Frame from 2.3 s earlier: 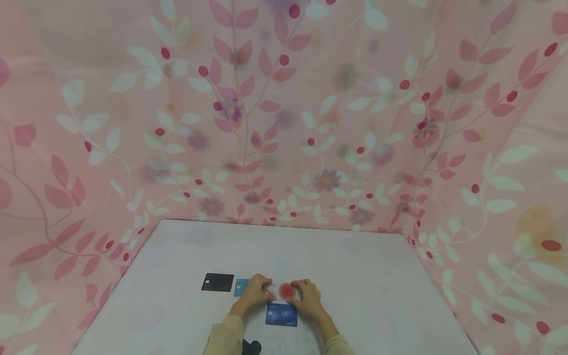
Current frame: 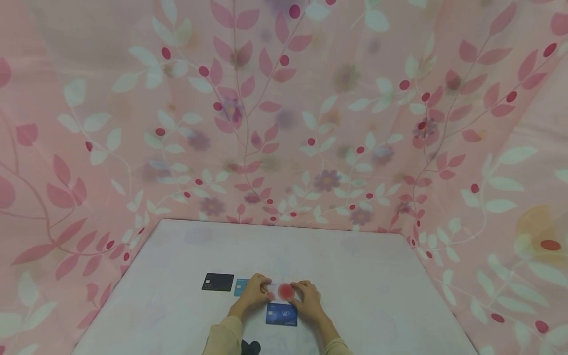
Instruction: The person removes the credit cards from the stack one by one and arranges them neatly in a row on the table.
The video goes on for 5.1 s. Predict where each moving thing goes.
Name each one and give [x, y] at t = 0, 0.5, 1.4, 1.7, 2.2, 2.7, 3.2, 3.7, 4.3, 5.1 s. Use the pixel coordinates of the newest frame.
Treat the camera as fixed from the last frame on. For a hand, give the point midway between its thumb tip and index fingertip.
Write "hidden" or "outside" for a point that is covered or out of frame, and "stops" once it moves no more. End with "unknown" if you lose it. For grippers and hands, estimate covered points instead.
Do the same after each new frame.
dark blue VIP card: [281, 315] [281, 315] [281, 314] [281, 314] [281, 317] [282, 319] [282, 320] [282, 325] [293, 326] [314, 303]
left hand: [269, 292] [270, 289] [276, 315] [273, 316] [272, 319] [271, 322] [272, 323] [274, 328] [285, 329] [304, 305]
right hand: [287, 294] [288, 299] [288, 319] [288, 318] [289, 321] [288, 321] [289, 324] [290, 328] [299, 328] [320, 307]

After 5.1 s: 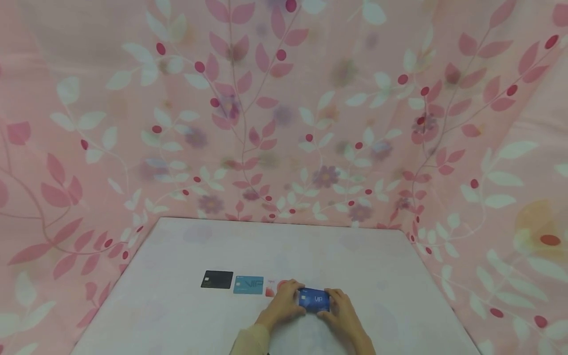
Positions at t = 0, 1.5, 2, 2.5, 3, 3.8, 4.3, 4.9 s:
left hand: [304, 302] [302, 291] stops

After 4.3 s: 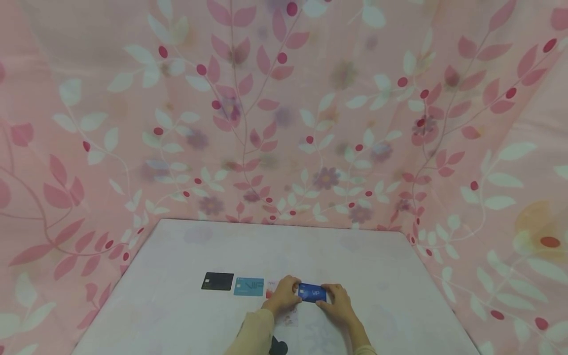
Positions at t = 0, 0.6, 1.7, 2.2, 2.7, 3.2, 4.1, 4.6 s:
left hand: [299, 293] [300, 294] [297, 286] [284, 303] [277, 316] stops
right hand: [318, 296] [319, 295] [318, 297] [293, 312] [278, 320] [281, 319] [288, 318] [289, 318]

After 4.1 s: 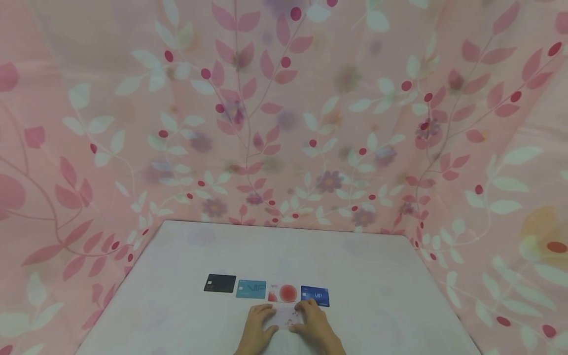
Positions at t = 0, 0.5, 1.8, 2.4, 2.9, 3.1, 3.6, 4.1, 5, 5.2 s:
pale lilac floral card: [283, 317] [284, 317] [285, 320] [297, 322] [313, 322] [321, 320] [337, 311] [344, 304] [344, 293] [344, 294]
left hand: [275, 322] [276, 321] [276, 324] [286, 326] [302, 325] [309, 323] [325, 314] [331, 306] [330, 296] [331, 296]
right hand: [290, 321] [291, 320] [290, 326] [303, 328] [318, 327] [325, 325] [342, 316] [349, 308] [348, 299] [348, 299]

